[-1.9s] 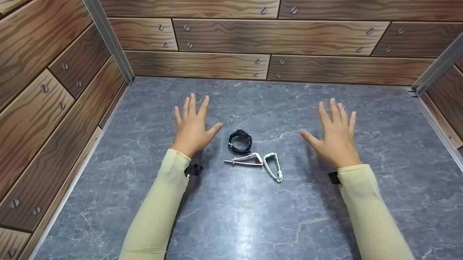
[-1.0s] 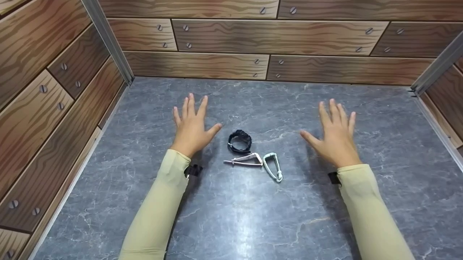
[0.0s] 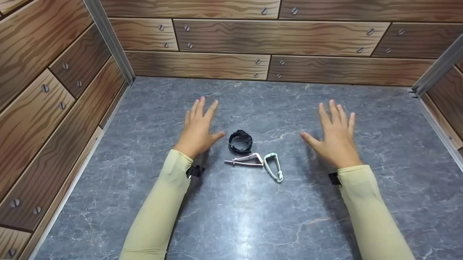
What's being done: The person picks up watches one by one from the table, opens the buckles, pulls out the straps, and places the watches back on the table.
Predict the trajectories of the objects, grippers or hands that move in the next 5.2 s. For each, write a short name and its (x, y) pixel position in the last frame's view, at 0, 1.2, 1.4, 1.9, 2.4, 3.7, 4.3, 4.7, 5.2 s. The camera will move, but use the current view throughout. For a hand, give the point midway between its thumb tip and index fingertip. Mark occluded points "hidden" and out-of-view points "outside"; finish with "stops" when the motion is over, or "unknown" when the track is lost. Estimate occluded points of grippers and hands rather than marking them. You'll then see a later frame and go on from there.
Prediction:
black digital wristwatch: (241, 142) (241, 142) (241, 142) (242, 141) (242, 138) (240, 129) (248, 128) (257, 120) (267, 124)
left hand: (229, 122) (243, 152) (243, 153) (243, 153) (245, 148) (247, 132) (254, 132) (264, 126) (273, 129)

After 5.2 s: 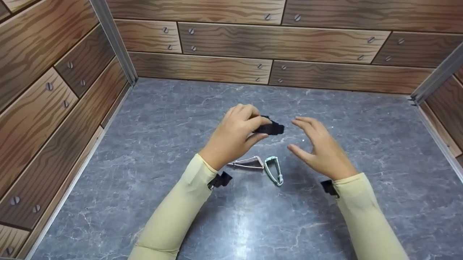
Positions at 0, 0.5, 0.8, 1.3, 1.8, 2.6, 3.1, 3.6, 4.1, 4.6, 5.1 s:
black digital wristwatch: (270, 127) (275, 129) (282, 140) (278, 137) (279, 137) (285, 137) stops
left hand: (275, 132) (277, 135) (283, 144) (283, 141) (284, 141) (288, 143) (283, 142) (286, 142) stops
right hand: (295, 137) (286, 138) (288, 144) (284, 143) (287, 142) (294, 141) (287, 141) stops

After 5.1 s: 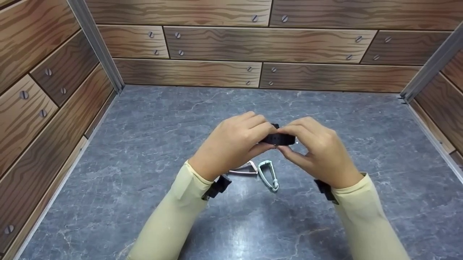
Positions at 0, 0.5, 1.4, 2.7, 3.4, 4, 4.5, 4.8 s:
left hand: (281, 143) (281, 145) (282, 142) (282, 140) (282, 141) (282, 139) (277, 130) (274, 125)
right hand: (283, 141) (283, 141) (285, 142) (287, 139) (283, 140) (284, 140) (288, 138) (292, 133)

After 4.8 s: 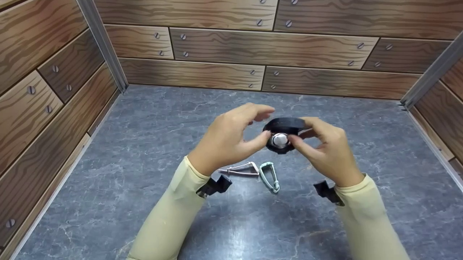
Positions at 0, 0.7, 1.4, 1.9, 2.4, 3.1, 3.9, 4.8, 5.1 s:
black digital wristwatch: (282, 134) (281, 134) (281, 140) (281, 141) (280, 140) (280, 147) (278, 150) stops
left hand: (278, 126) (279, 134) (282, 141) (284, 143) (282, 139) (283, 147) (282, 152) (278, 151) (278, 153)
right hand: (295, 135) (295, 134) (287, 141) (285, 145) (286, 144) (282, 150) (287, 151) (290, 151) (285, 152)

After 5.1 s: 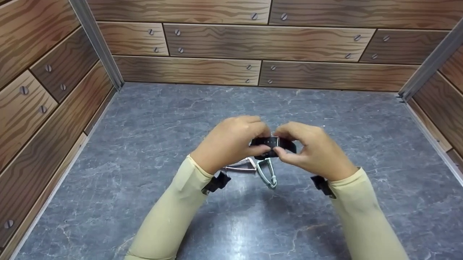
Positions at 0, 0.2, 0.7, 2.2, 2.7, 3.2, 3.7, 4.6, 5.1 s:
right hand: (281, 147) (280, 147) (283, 149) (285, 157) (285, 155) (282, 151) (285, 152) (281, 150) (286, 151)

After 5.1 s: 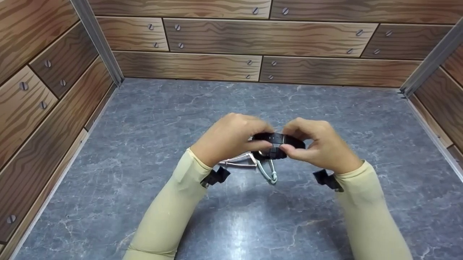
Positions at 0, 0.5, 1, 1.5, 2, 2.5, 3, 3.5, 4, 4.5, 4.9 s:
black digital wristwatch: (276, 144) (278, 153) (277, 150) (269, 150) (267, 148) (267, 143) (272, 123) (268, 117) (277, 133) (278, 138) (271, 130)
left hand: (278, 145) (281, 154) (277, 151) (274, 151) (277, 144) (279, 141) (273, 122) (277, 133) (275, 135) (270, 138) (272, 144)
right hand: (287, 147) (291, 155) (294, 154) (286, 153) (286, 155) (281, 148) (293, 130) (290, 131) (290, 136) (286, 138) (277, 152)

